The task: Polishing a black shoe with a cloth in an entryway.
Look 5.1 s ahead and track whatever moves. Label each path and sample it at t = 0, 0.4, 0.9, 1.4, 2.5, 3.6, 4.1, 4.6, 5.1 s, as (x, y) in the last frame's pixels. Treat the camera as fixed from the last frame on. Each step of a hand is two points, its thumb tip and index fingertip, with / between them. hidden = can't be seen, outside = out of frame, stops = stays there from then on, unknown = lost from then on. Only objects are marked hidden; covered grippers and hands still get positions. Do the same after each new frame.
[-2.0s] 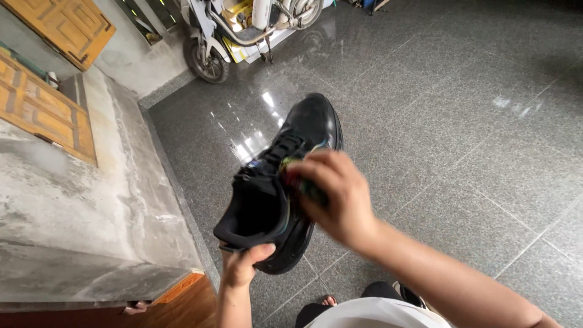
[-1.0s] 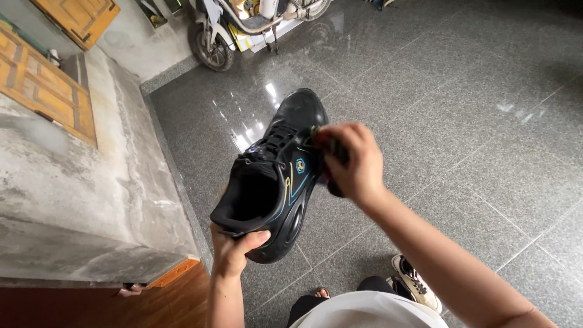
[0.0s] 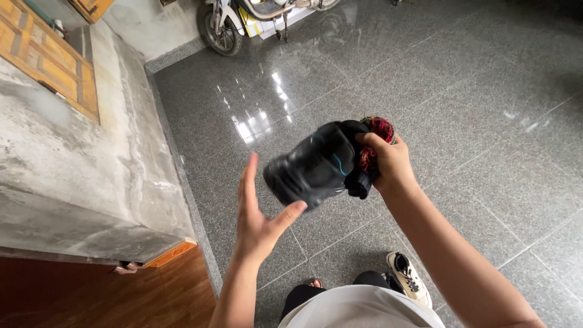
black sneaker with blue trim: (314, 166) (309, 172) (299, 168) (295, 173) (300, 186) (327, 215) (295, 175) (269, 170) (265, 186)
multicolored knitted cloth: (372, 153) (361, 164) (315, 190) (316, 184) (362, 179) (334, 166) (291, 211) (273, 199) (313, 201)
left hand: (301, 207)/(251, 156) (325, 227)/(252, 170) (318, 205)/(264, 166) (312, 208)/(262, 169) (319, 219)/(284, 191) (310, 199)/(314, 197) (263, 197)/(280, 189) (249, 202)/(265, 185) (238, 200)/(257, 183)
right hand: (366, 137)/(367, 129) (357, 140)/(350, 140) (320, 196)/(318, 172) (313, 198)/(312, 173) (348, 156)/(338, 149) (317, 181)/(307, 158) (296, 225)/(289, 201) (267, 207)/(260, 181) (310, 196)/(308, 177)

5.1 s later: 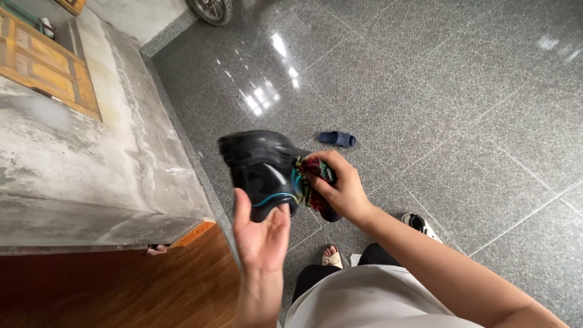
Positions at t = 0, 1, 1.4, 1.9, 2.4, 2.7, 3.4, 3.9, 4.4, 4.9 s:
black sneaker with blue trim: (262, 173) (238, 159) (253, 153) (244, 172) (237, 179) (235, 186) (244, 183) (238, 188) (249, 183) (261, 191)
multicolored knitted cloth: (317, 184) (339, 148) (266, 196) (312, 146) (344, 147) (289, 173) (310, 187) (283, 179) (273, 163) (273, 162)
left hand: (236, 191)/(255, 171) (229, 182)/(230, 169) (260, 198)/(264, 181) (262, 205)/(251, 180) (262, 207)/(254, 192) (270, 209)/(267, 195) (265, 197)/(252, 180) (265, 204)/(252, 183) (284, 200)/(276, 181) (287, 206)/(283, 189)
right hand: (314, 178)/(310, 158) (344, 117)/(338, 116) (272, 203)/(257, 176) (310, 155)/(305, 130) (338, 146)/(335, 122) (292, 183)/(276, 155) (306, 190)/(297, 165) (286, 187)/(268, 156) (266, 158)/(261, 126) (272, 165)/(256, 138)

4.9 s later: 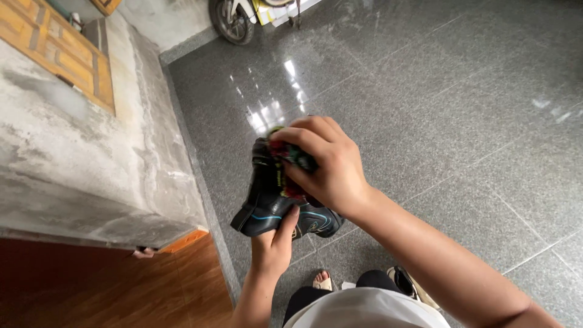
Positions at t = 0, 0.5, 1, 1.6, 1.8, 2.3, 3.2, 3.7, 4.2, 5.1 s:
black sneaker with blue trim: (271, 193) (255, 184) (228, 183) (223, 185) (229, 182) (246, 178) (249, 158) (281, 167) (288, 165) (275, 144)
multicolored knitted cloth: (290, 162) (327, 192) (291, 183) (296, 179) (291, 176) (283, 178) (342, 188) (333, 148) (335, 153) (282, 206)
left hand: (295, 209)/(293, 192) (261, 201)/(248, 181) (233, 195)/(209, 176) (213, 197)/(199, 177) (202, 193)/(200, 175) (208, 195)/(219, 179) (280, 190)/(248, 169) (277, 182)/(275, 170) (261, 175)/(264, 164) (224, 168)/(245, 159)
right hand: (288, 166)/(277, 137) (319, 188)/(313, 166) (289, 179)/(282, 162) (298, 183)/(291, 159) (292, 193)/(282, 168) (286, 198)/(279, 169) (338, 166)/(336, 162) (329, 158)/(345, 128) (333, 156)/(333, 132) (287, 224)/(274, 191)

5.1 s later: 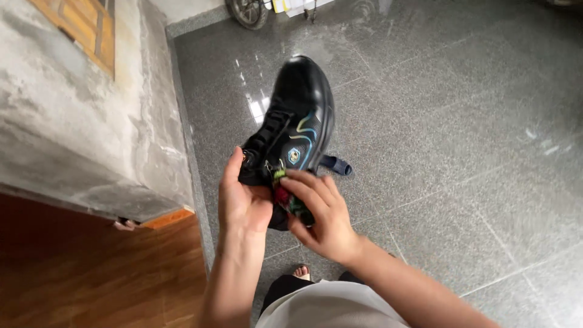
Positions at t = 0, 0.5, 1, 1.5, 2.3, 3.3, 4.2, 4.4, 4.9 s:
black sneaker with blue trim: (290, 135) (273, 139) (259, 138) (242, 135) (229, 124) (285, 132) (277, 144) (280, 138) (284, 139)
multicolored knitted cloth: (291, 196) (289, 210) (278, 191) (269, 197) (303, 185) (319, 111) (315, 146) (297, 170) (298, 171)
left hand: (235, 150)/(257, 145) (227, 163)/(247, 149) (215, 168)/(230, 152) (203, 166)/(220, 147) (203, 146)/(219, 139) (268, 158)/(274, 142) (259, 164)/(262, 151) (263, 166)/(269, 154) (269, 173)/(270, 157)
right hand: (292, 215)/(287, 180) (298, 229)/(277, 204) (291, 209)/(267, 185) (289, 209)/(263, 200) (308, 195)/(295, 169) (325, 121)/(322, 97) (306, 158)/(309, 132) (288, 190)/(290, 165) (287, 191)/(300, 152)

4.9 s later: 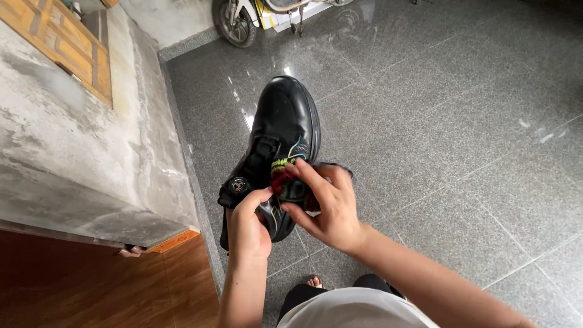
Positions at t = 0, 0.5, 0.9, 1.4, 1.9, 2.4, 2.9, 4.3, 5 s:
black sneaker with blue trim: (276, 153) (278, 159) (280, 164) (274, 167) (273, 175) (284, 170) (276, 165) (262, 151) (254, 153)
multicolored knitted cloth: (293, 184) (313, 129) (315, 169) (309, 143) (327, 129) (352, 112) (329, 151) (292, 178) (287, 155)
left hand: (266, 189)/(265, 173) (277, 195)/(274, 180) (284, 199)/(279, 177) (288, 199)/(282, 184) (290, 200)/(288, 190) (284, 201)/(279, 185) (258, 190)/(260, 182) (243, 173)/(246, 159) (235, 178)/(241, 155)
right hand: (286, 205)/(293, 165) (319, 141)/(312, 118) (312, 188)/(305, 166) (304, 162)/(301, 139) (322, 126)/(323, 106) (342, 105)/(344, 87) (322, 151)/(327, 128) (293, 194)/(287, 164) (290, 164)/(283, 134)

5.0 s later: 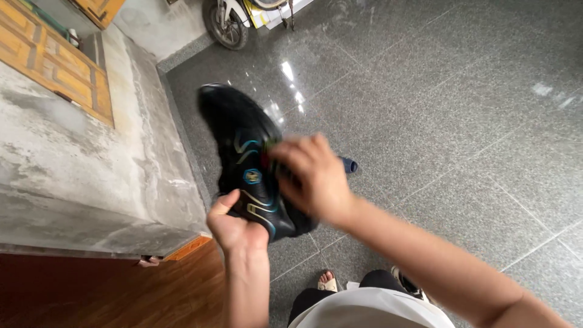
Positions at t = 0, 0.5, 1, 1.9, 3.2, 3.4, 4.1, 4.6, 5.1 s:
black sneaker with blue trim: (251, 164) (231, 146) (281, 158) (392, 191) (414, 178) (412, 184) (420, 180) (420, 177) (427, 194)
multicolored knitted cloth: (281, 166) (284, 181) (345, 216) (418, 194) (444, 207) (449, 175) (453, 207) (457, 195) (454, 207)
left hand: (233, 190)/(238, 167) (228, 179)/(240, 160) (258, 171)/(276, 157) (381, 198)/(392, 201) (399, 166)/(411, 170) (407, 175)/(418, 182) (414, 172)/(417, 176) (413, 213)/(405, 208) (397, 212)/(387, 202)
right hand: (285, 174)/(274, 146) (286, 193)/(278, 161) (357, 182)/(342, 187) (408, 207)/(417, 183) (439, 208)/(463, 197) (440, 180)/(467, 168) (459, 200)/(483, 195) (449, 188)/(459, 172) (447, 198)/(460, 188)

